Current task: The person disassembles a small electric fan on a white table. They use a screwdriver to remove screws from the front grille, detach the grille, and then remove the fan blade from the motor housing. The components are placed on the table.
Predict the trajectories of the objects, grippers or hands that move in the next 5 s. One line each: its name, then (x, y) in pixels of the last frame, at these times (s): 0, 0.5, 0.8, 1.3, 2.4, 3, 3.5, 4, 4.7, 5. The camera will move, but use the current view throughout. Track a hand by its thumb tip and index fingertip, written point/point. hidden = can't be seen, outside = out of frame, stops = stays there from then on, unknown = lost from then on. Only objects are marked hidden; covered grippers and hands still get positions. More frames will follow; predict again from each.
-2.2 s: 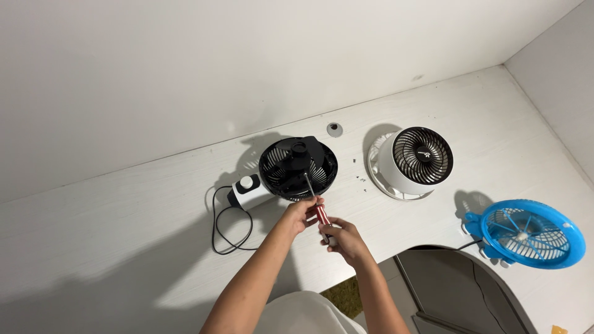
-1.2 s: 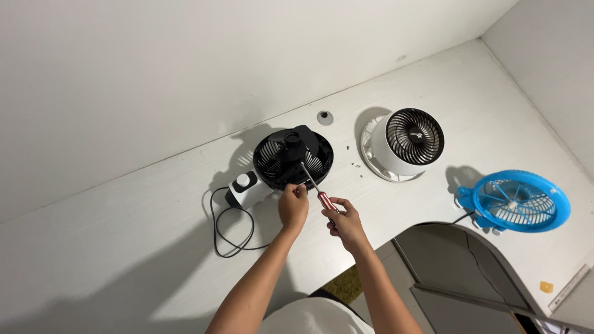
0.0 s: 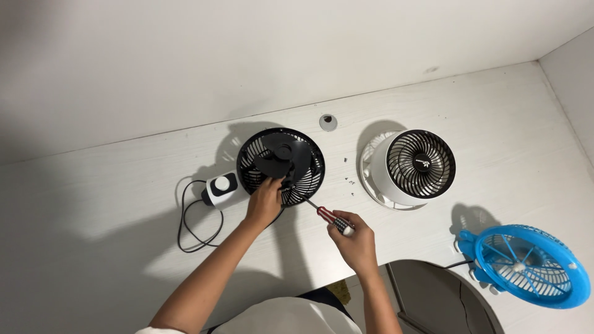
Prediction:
red-handled screwdriver: (322, 212) (313, 202) (315, 199) (316, 196) (317, 194) (317, 195) (348, 189) (309, 218) stops
left hand: (279, 191)/(283, 174) (284, 203)/(288, 181) (286, 204)/(289, 184) (286, 204)/(288, 185) (287, 213)/(288, 208) (287, 215)/(288, 211) (280, 189)/(277, 181) stops
right hand: (330, 226)/(336, 213) (312, 206)/(320, 200) (314, 200)/(322, 196) (319, 196)/(325, 192) (315, 195)/(323, 189) (317, 195)/(324, 190) (370, 198)/(366, 195) (321, 228)/(323, 224) stops

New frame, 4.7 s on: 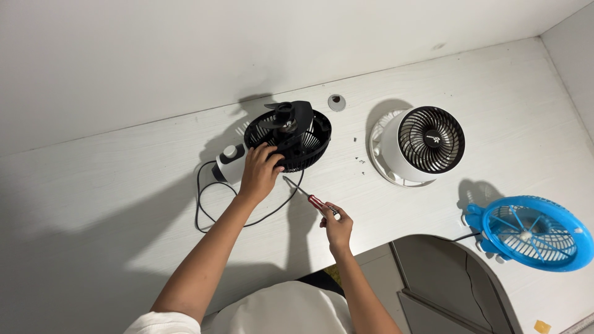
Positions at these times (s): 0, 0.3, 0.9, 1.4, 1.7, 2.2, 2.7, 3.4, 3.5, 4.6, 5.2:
black and white electric fan: (281, 142) (284, 143) (283, 143) (281, 147) (281, 147) (281, 147) (281, 147) (281, 147) (279, 145) (268, 181) (263, 173)
red-handled screwdriver: (312, 199) (314, 199) (346, 212) (372, 215) (370, 226) (386, 232) (380, 229) (329, 228) (321, 233) (343, 196) (311, 154)
small screw: hidden hidden (323, 180) (349, 179) hidden hidden hidden (338, 145) stops
left hand: (284, 169)/(282, 158) (284, 169)/(282, 161) (284, 176)/(285, 164) (328, 207)/(329, 180) (343, 198)/(347, 187) (341, 157)/(341, 151) (348, 170)/(357, 155) (288, 186)/(288, 172) (288, 182)/(288, 168) (231, 218)/(235, 207) (260, 208)/(239, 199)
right hand: (325, 207)/(324, 205) (327, 208)/(326, 206) (361, 227)/(357, 223) (390, 236)/(383, 230) (392, 241)/(383, 237) (408, 246)/(399, 244) (402, 242)/(392, 240) (339, 244)/(333, 236) (326, 249)/(318, 240) (326, 209)/(332, 211) (306, 171)/(313, 174)

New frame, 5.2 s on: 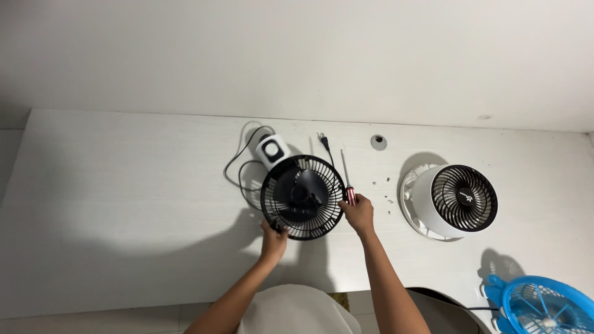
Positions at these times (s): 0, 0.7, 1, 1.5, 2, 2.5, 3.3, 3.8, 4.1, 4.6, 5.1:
black and white electric fan: (300, 193) (325, 192) (316, 196) (312, 185) (311, 172) stops
red-handled screwdriver: (349, 187) (343, 240) (317, 248) (314, 228) (334, 227) (323, 214) (323, 217) (324, 215) (323, 216) (320, 216) (319, 220)
left hand: (288, 225)/(271, 211) (285, 174)/(291, 162) (284, 170)/(291, 159) (291, 214)/(292, 202) (293, 205)/(294, 197) (295, 207)/(306, 178) (294, 211)/(308, 176) stops
right hand: (341, 201)/(346, 206) (326, 235)/(324, 238) (305, 238)/(304, 241) (302, 216)/(295, 219) (337, 234)/(321, 230) (329, 221)/(314, 221) (329, 222)/(316, 223) (331, 222)/(319, 225) (324, 221)/(320, 223) (332, 226)/(312, 220) (317, 229)/(318, 233)

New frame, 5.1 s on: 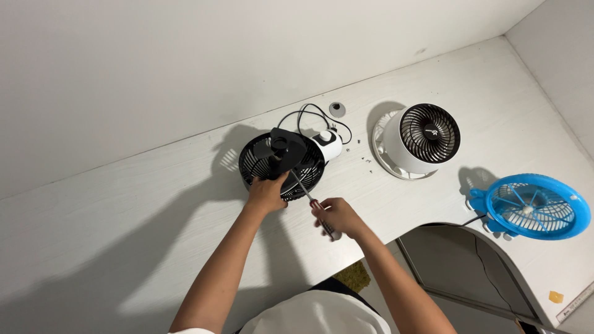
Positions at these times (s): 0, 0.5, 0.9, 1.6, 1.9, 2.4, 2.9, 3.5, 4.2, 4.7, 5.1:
left hand: (283, 207)/(287, 168) (279, 205)/(282, 166) (279, 204)/(282, 166) (278, 203)/(283, 167) (279, 203)/(283, 165) (280, 204)/(283, 166) (278, 203)/(283, 169) (280, 202)/(288, 164) (283, 203)/(289, 166) (283, 206)/(288, 169) (295, 210)/(285, 164)
right hand: (315, 212)/(317, 216) (319, 199)/(316, 202) (321, 200)/(308, 205) (324, 199)/(309, 207) (312, 202)/(313, 209) (319, 202)/(303, 206) (312, 202)/(301, 211) (311, 196)/(308, 205) (314, 202)/(304, 208) (308, 204)/(310, 209) (310, 204)/(306, 205)

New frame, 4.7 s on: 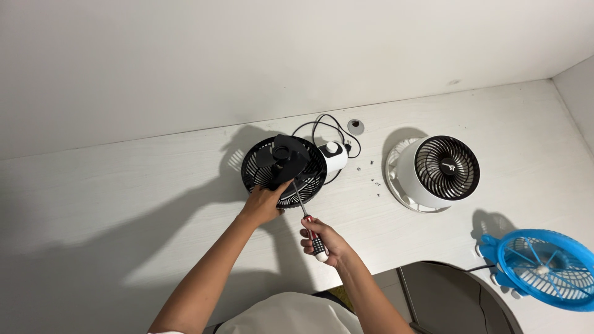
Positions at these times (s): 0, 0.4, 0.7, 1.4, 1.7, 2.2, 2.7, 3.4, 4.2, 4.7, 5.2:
red-handled screwdriver: (307, 219) (303, 214) (306, 215) (309, 219) (310, 222) (326, 245) (353, 276) (377, 267) (359, 248) (321, 245) (315, 243)
left hand: (280, 212)/(291, 177) (290, 219)/(289, 172) (293, 216)/(290, 168) (291, 213)/(290, 173) (291, 217)/(290, 184) (294, 208)/(295, 191) (343, 217)/(338, 212) (345, 189)/(344, 189) (327, 246)/(328, 241) (278, 225)/(277, 203) (278, 223)/(279, 221)
right hand: (303, 216)/(305, 221) (305, 216)/(301, 217) (313, 217)/(298, 215) (316, 218)/(307, 216) (320, 227)/(310, 219) (337, 256)/(325, 239) (361, 287)/(351, 272) (387, 272)/(372, 262) (355, 254)/(349, 253) (311, 257)/(311, 251) (307, 252)/(307, 247)

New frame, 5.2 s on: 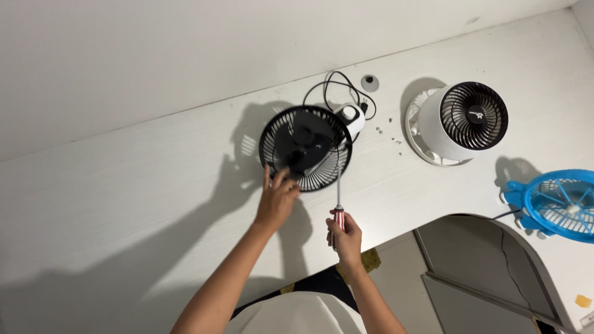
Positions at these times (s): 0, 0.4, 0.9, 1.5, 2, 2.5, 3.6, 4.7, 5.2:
black and white electric fan: (308, 146) (330, 175) (325, 174) (323, 172) (315, 160) (317, 163) (320, 175) (324, 175) (313, 172)
red-handled screwdriver: (339, 210) (374, 194) (366, 193) (379, 190) (375, 182) (376, 208) (361, 180) (371, 179) (371, 179)
left hand: (298, 193)/(299, 191) (332, 230)/(332, 227) (301, 198)/(301, 196) (307, 167)/(302, 164) (305, 187)/(283, 157) (271, 161)/(272, 145) (308, 180)/(307, 159) (296, 165)/(312, 165) (282, 171)/(290, 167)
right hand: (331, 220)/(331, 215) (360, 200)/(359, 198) (353, 203)/(349, 198) (361, 199)/(359, 190) (377, 204)/(382, 184) (378, 227)/(385, 210) (350, 184)/(347, 184) (346, 199)/(347, 189) (334, 187)/(334, 177)

